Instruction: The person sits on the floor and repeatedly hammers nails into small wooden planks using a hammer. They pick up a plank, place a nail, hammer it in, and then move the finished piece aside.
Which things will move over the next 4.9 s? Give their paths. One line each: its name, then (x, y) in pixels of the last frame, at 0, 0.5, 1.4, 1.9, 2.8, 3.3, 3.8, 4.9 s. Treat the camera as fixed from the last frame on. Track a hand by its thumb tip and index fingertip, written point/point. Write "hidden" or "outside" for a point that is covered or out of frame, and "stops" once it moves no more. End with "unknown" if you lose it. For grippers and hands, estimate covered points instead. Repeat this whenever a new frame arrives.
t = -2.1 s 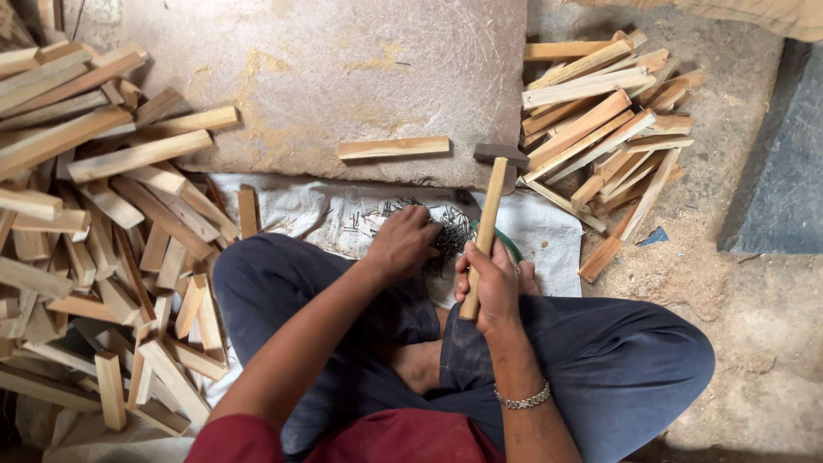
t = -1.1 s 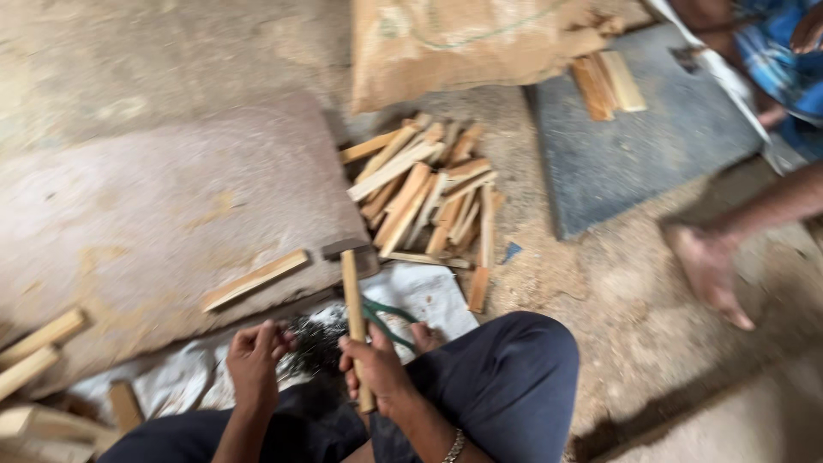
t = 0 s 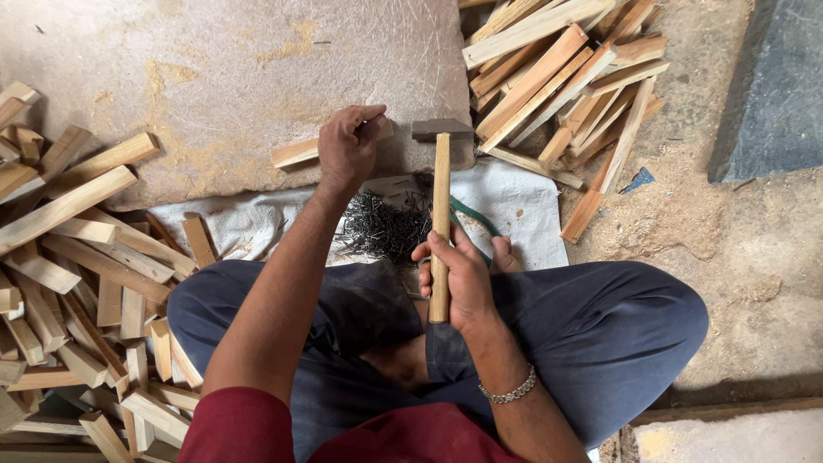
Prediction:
hammer with wooden handle: (441, 219) (446, 217) (432, 153) (458, 134) (452, 213) (451, 208) (434, 188) (439, 215)
small pale wooden plank with orange edge: (327, 145) (327, 145) (327, 142) (333, 140) (353, 75) (327, 151) stops
left hand: (382, 116)/(383, 112) (387, 119)/(390, 117) (402, 129)/(370, 77) (377, 121)/(351, 70) (363, 75)/(359, 38) (352, 166)/(330, 155) (413, 234)/(406, 230) (378, 121)/(382, 116)
right hand: (434, 234)/(429, 216) (441, 229)/(451, 196) (424, 220)/(443, 173) (437, 224)/(457, 198) (438, 237)/(461, 195) (437, 230)/(462, 186) (423, 221)/(449, 173) (423, 240)/(446, 197)

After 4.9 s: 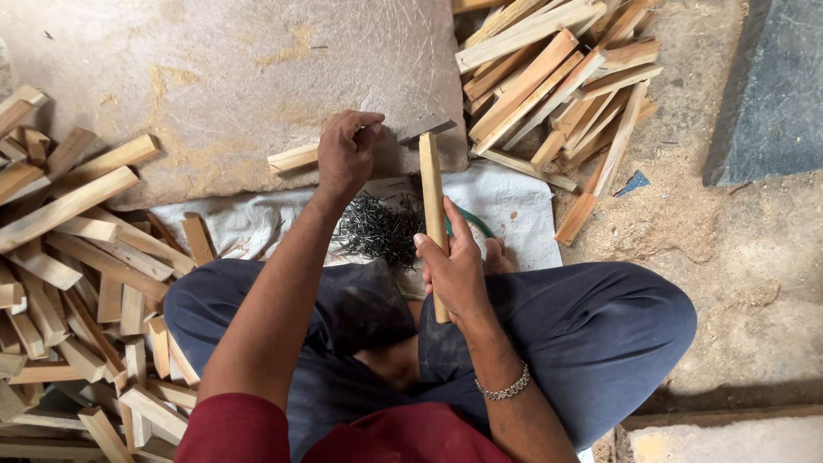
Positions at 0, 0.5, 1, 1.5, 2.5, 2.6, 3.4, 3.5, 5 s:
hammer with wooden handle: (433, 216) (437, 214) (416, 174) (419, 166) (435, 229) (432, 227) (439, 218) stops
small pale wooden plank with orange edge: (321, 153) (321, 153) (318, 150) (324, 150) (338, 142) (346, 120) (573, 48) stops
small orange-brown wooden plank: (198, 240) (198, 240) (198, 240) (198, 240) (198, 240) (198, 240) (198, 240) (197, 237) (334, 132)
left hand: (375, 123)/(379, 119) (386, 128)/(386, 122) (395, 132)/(362, 82) (397, 133)/(359, 79) (320, 149)/(325, 118) (329, 138)/(327, 104) (209, 223)/(196, 243) (219, 225)/(197, 236) (408, 246)/(404, 222)
right hand: (416, 239)/(440, 198) (421, 239)/(447, 199) (416, 226)/(433, 179) (422, 221)/(436, 176) (424, 244)/(446, 207) (421, 242)/(444, 205) (430, 230)/(449, 193) (429, 230)/(449, 192) (424, 237)/(449, 197)

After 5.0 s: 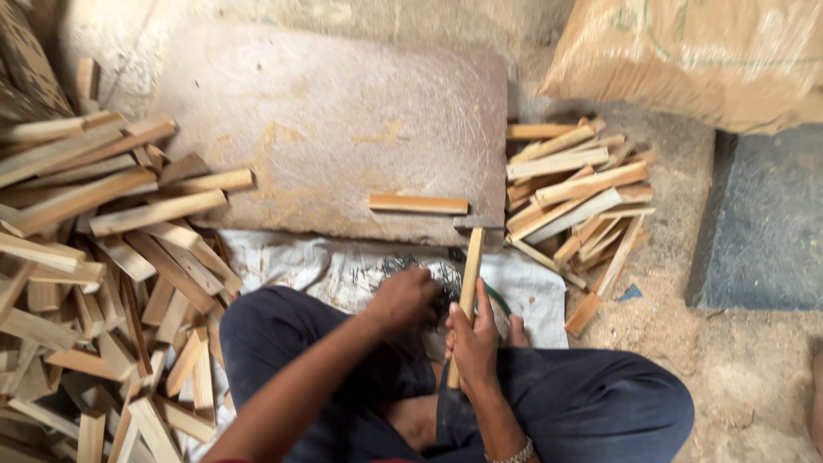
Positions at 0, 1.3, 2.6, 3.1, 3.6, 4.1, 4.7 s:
hammer with wooden handle: (468, 296) (476, 292) (478, 293) (474, 253) (485, 237) (487, 263) (484, 294)
small orange-brown wooden plank: (418, 203) (418, 203) (418, 203) (408, 204) (406, 204) (406, 206) (448, 180)
left hand: (428, 316)/(429, 294) (415, 277)/(417, 269) (443, 208)/(447, 208) (449, 214)/(438, 176) (451, 215)/(434, 171) (431, 213)/(431, 174) (422, 159)/(417, 148)
right hand: (453, 309)/(477, 279) (462, 303)/(488, 277) (461, 308)/(486, 281) (462, 296)/(485, 260) (471, 285)/(494, 252) (469, 309)/(494, 273) (466, 309)/(491, 278)

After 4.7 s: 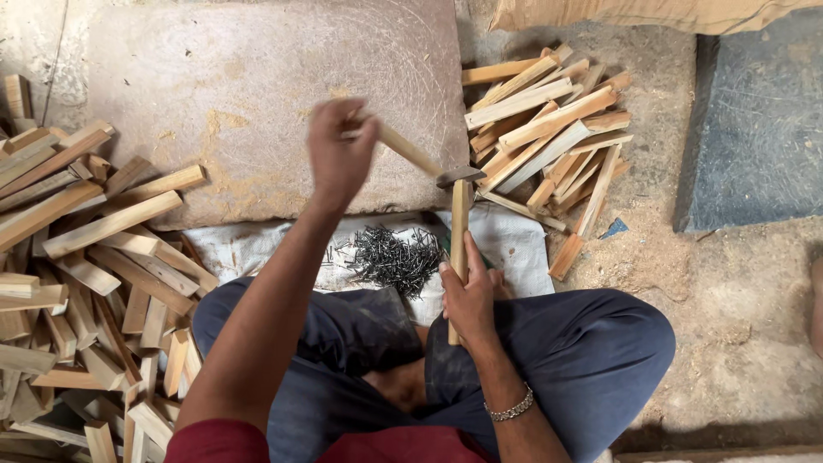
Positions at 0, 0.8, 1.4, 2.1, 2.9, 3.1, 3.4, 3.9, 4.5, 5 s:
hammer with wooden handle: (459, 251) (444, 195) (456, 241) (450, 242) (450, 245) (451, 246) (451, 246) (445, 200) (444, 202) (445, 208)
small orange-brown wooden plank: (392, 139) (367, 169) stops
left hand: (370, 121)/(363, 110) (415, 276)/(412, 268) (413, 266)/(409, 261) (396, 209)/(395, 198) (404, 165)/(410, 166) (406, 165)/(411, 165) (412, 167)/(414, 165) (417, 173)/(392, 131) (419, 174)/(392, 130) (402, 170)/(386, 131)
right hand: (442, 269)/(465, 233) (439, 236)/(463, 194) (445, 267)/(468, 232) (437, 267)/(462, 230) (437, 273)/(464, 239) (439, 275)/(464, 240) (439, 274)/(465, 238) (439, 248)/(458, 210) stops

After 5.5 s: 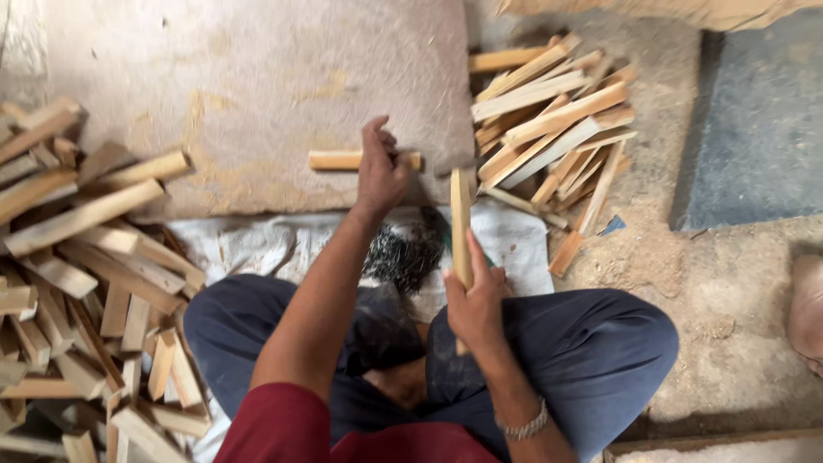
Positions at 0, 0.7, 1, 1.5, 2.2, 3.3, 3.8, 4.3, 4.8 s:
hammer with wooden handle: (460, 244) (448, 260) (455, 256) (454, 248) (451, 256) (448, 217) (459, 246) (453, 249) (451, 246)
small orange-brown wooden plank: (364, 161) (538, 67) (553, 76) (578, 91) stops
small yellowish wooden plank: (105, 238) (105, 238) (105, 238) (103, 239) (372, 163) (359, 170) stops
left hand: (397, 157)/(386, 117) (508, 104)/(508, 59) (446, 201)/(437, 190) (144, 227)/(141, 226) (334, 174)/(320, 152) (407, 254)/(408, 250) (392, 233)/(393, 217) (404, 189)/(407, 190) (381, 238)/(380, 221)
right hand: (447, 268)/(469, 226) (439, 270)/(456, 237) (444, 267)/(459, 235) (442, 261)/(460, 225) (440, 268)/(457, 233) (437, 243)/(460, 199) (442, 265)/(465, 227) stops

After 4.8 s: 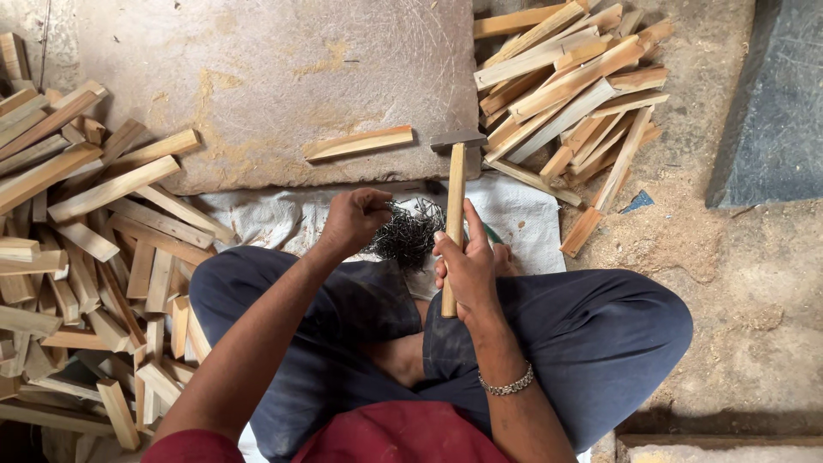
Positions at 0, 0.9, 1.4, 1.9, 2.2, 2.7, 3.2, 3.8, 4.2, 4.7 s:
hammer with wooden handle: (454, 221) (455, 225) (457, 225) (436, 171) (449, 155) (491, 124) (454, 202) (456, 223) (456, 224) (457, 215)
small yellowish wooden plank: (359, 144) (359, 144) (359, 144) (354, 144) (354, 144) (357, 142) (355, 141) (357, 126) (365, 144) (366, 134)
left hand: (388, 214)/(388, 198) (402, 129)/(405, 124) (408, 132)/(411, 129) (416, 138)/(397, 96) (418, 139)/(398, 97) (403, 138)/(382, 88) (407, 139)/(403, 98) (331, 110)/(312, 106) (369, 149)/(355, 135) (411, 238)/(410, 230)
right hand: (437, 237)/(464, 201) (437, 241)/(462, 207) (437, 243)/(465, 208) (428, 224)/(450, 177) (432, 219)/(453, 175) (447, 219)/(476, 182) (444, 251)/(466, 208) (439, 243)/(464, 204) (438, 245)/(465, 204) (443, 240)/(470, 197)

